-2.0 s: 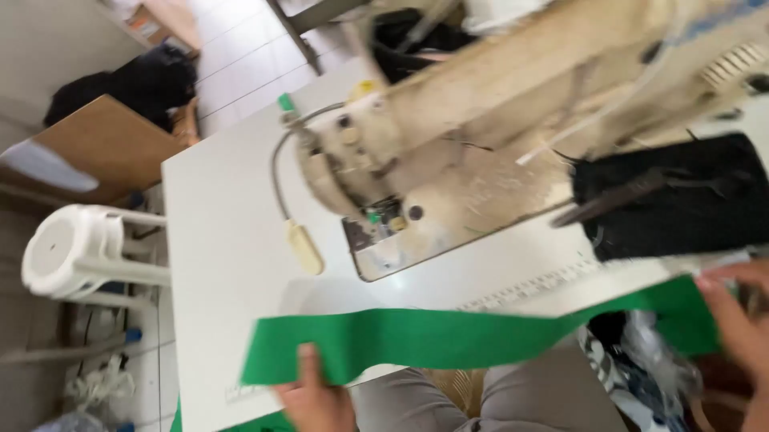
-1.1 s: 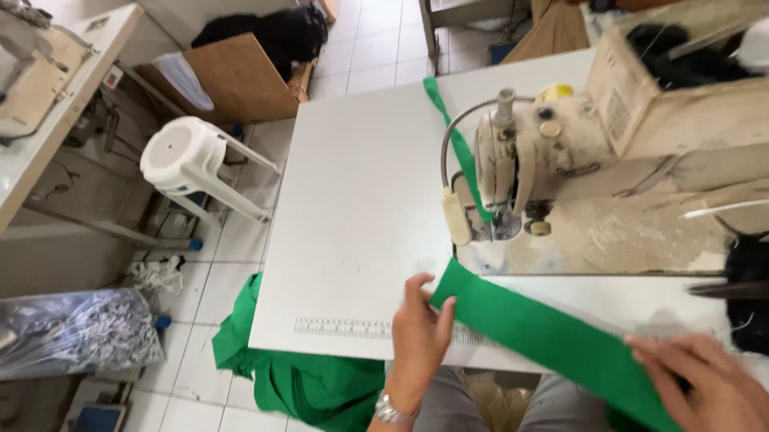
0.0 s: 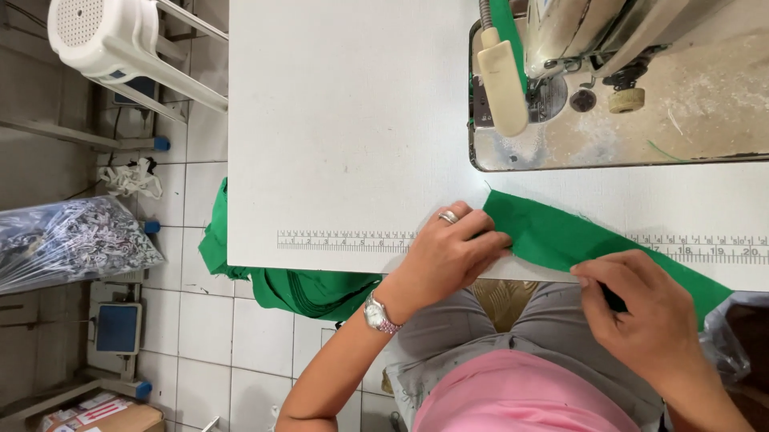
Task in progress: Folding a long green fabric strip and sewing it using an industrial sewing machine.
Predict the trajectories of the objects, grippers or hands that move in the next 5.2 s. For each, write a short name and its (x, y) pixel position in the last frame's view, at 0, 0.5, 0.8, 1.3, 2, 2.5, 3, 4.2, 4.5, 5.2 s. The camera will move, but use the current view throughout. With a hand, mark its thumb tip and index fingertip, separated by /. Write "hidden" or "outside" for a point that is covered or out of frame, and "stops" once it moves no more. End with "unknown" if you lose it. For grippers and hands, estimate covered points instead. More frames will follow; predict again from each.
long green fabric strip: (583, 242) (590, 245) (594, 244) (571, 241) (582, 241) (578, 240) (579, 240) (566, 242) stops
left hand: (509, 246)/(503, 244) (505, 246)/(487, 243) (516, 246)/(507, 258) (517, 257)/(498, 251) (517, 229)/(510, 240) (519, 232)/(511, 237) (528, 227)/(517, 240) (511, 208)/(512, 225) (515, 205)/(518, 227) (528, 206)/(516, 217)
right hand: (594, 276)/(576, 273) (562, 291)/(559, 276) (556, 288)/(563, 277) (569, 279)/(570, 273) (582, 274)/(579, 264) (580, 270)/(576, 264) (576, 273)/(571, 266) (589, 250)/(578, 247) (578, 250)/(572, 237) (581, 239)/(576, 235)

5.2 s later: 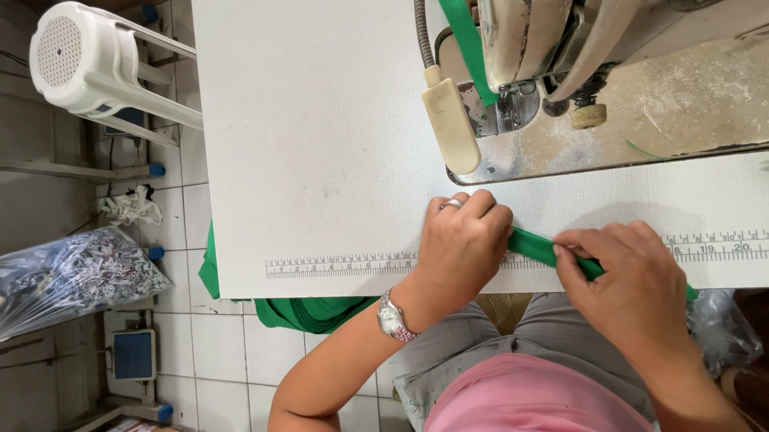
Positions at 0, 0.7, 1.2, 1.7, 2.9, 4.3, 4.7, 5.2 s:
long green fabric strip: (546, 251) (539, 250) (546, 271) (568, 292) (515, 252) (510, 251) (505, 247) (516, 241)
left hand: (506, 220)/(495, 232) (473, 212)/(480, 222) (473, 226)/(486, 239) (521, 240)/(492, 205) (497, 163)/(503, 117) (497, 154)/(503, 145) (499, 147)/(496, 139) (492, 135)/(485, 100)
right hand: (564, 247)/(558, 244) (565, 251)/(559, 250) (566, 257)/(575, 272) (546, 258)/(543, 246) (512, 196)/(507, 156) (508, 205)/(516, 166) (513, 186)/(516, 155) (527, 150)/(518, 123)

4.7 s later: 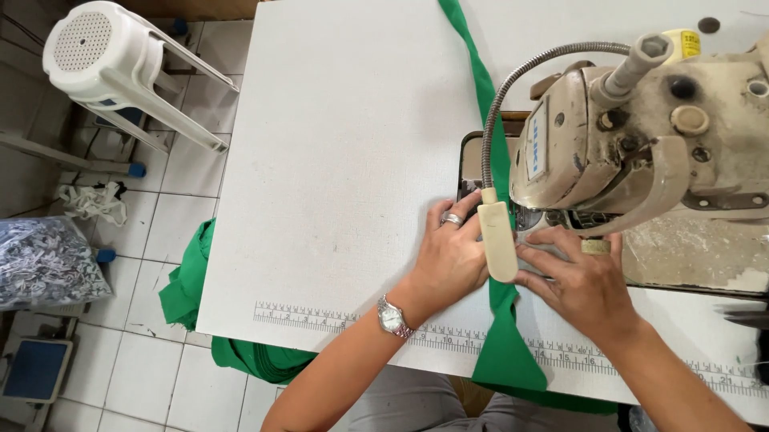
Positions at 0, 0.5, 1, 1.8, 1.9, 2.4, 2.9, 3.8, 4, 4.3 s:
long green fabric strip: (505, 336) (514, 332) (510, 340) (472, 339) (473, 347) (484, 349) (492, 343) (493, 326) stops
left hand: (512, 245)/(509, 237) (504, 231)/(503, 201) (474, 224)/(466, 217) (463, 344)/(453, 334) (468, 353)/(455, 330) (459, 341)/(455, 341) (465, 352)/(476, 349) (485, 356)/(490, 345) (488, 355)/(490, 346) (491, 355)/(491, 347)
right hand: (513, 278)/(520, 252) (527, 247)/(523, 223) (565, 235)/(565, 211) (509, 340)/(515, 330) (503, 347)/(501, 345) (509, 371)/(495, 362) (505, 369)/(496, 357) (514, 375)/(499, 357) (523, 383)/(500, 359) (518, 369)/(497, 357)

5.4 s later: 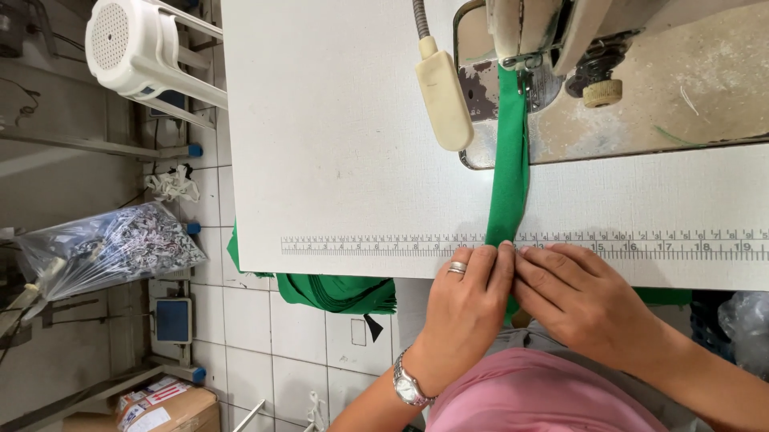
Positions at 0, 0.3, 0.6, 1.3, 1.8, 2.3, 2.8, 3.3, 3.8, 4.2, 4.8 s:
long green fabric strip: (505, 222) (501, 221) (499, 223) (469, 210) (463, 206) (458, 209) (476, 203) (487, 200) (491, 199) (484, 213) (474, 217)
left hand: (493, 263)/(506, 242) (538, 285)/(505, 246) (495, 258)/(498, 263) (457, 245)/(457, 236) (452, 242)/(451, 232) (454, 244)/(453, 234) (456, 246)/(457, 240) (470, 253)/(470, 247) (483, 255)/(480, 251) (477, 255)/(478, 248) (465, 251)/(466, 243)
right hand: (522, 289)/(511, 275) (563, 269)/(539, 267) (558, 199)/(545, 197) (500, 192)/(488, 185) (482, 197)/(474, 190) (464, 229)/(468, 218) (500, 171)/(510, 160) (538, 114)/(522, 111) (522, 144)/(511, 134) (512, 202)/(495, 193) (486, 179)/(478, 184)

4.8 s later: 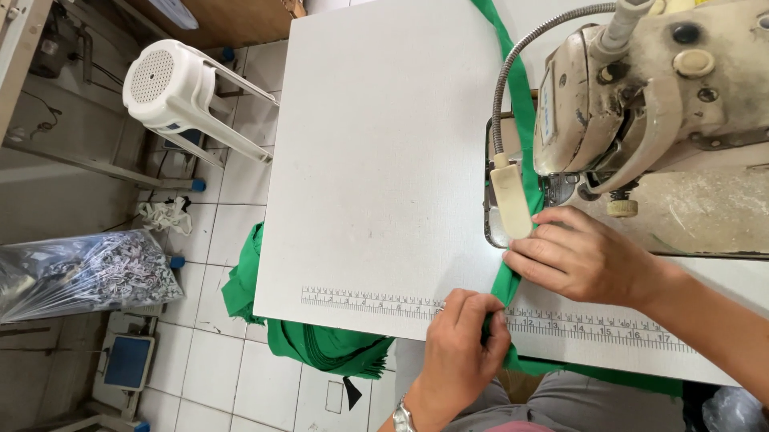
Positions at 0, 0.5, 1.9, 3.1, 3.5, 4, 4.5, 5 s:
long green fabric strip: (506, 284) (510, 279) (505, 275) (528, 256) (540, 271) (535, 279) (530, 273) (535, 262)
left hand: (495, 314)/(498, 307) (497, 312)/(500, 305) (490, 307)/(490, 303) (519, 320)/(523, 313) (526, 290)/(527, 284) (553, 242)/(548, 217) (542, 213)/(545, 215) (538, 236)/(538, 227)
right hand: (519, 254)/(511, 257) (527, 240)/(516, 245) (533, 238)/(522, 244) (540, 303)/(524, 290) (551, 314)/(544, 305) (549, 313)/(538, 307) (542, 293)/(535, 289) (547, 286)/(542, 280)

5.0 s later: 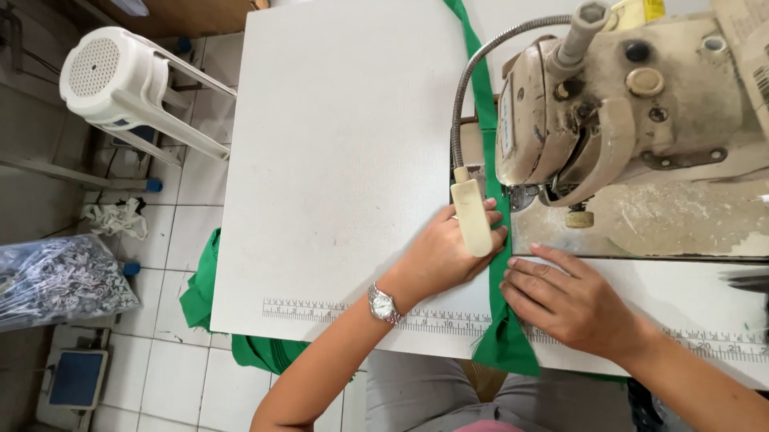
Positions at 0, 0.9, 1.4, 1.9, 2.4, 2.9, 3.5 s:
long green fabric strip: (499, 270) (503, 265) (502, 268) (509, 270) (515, 260) (523, 275) (523, 296)
left hand: (501, 245)/(501, 236) (502, 217)/(511, 209) (498, 242)/(506, 230) (491, 239)/(501, 227) (483, 228)/(499, 211) (517, 340)/(504, 364) (533, 378)/(508, 363)
right hand: (510, 296)/(506, 289) (511, 259)/(503, 249) (517, 252)/(509, 252) (523, 237)/(508, 239) (520, 216)/(507, 213) (541, 389)/(520, 341) (547, 364)/(562, 336)

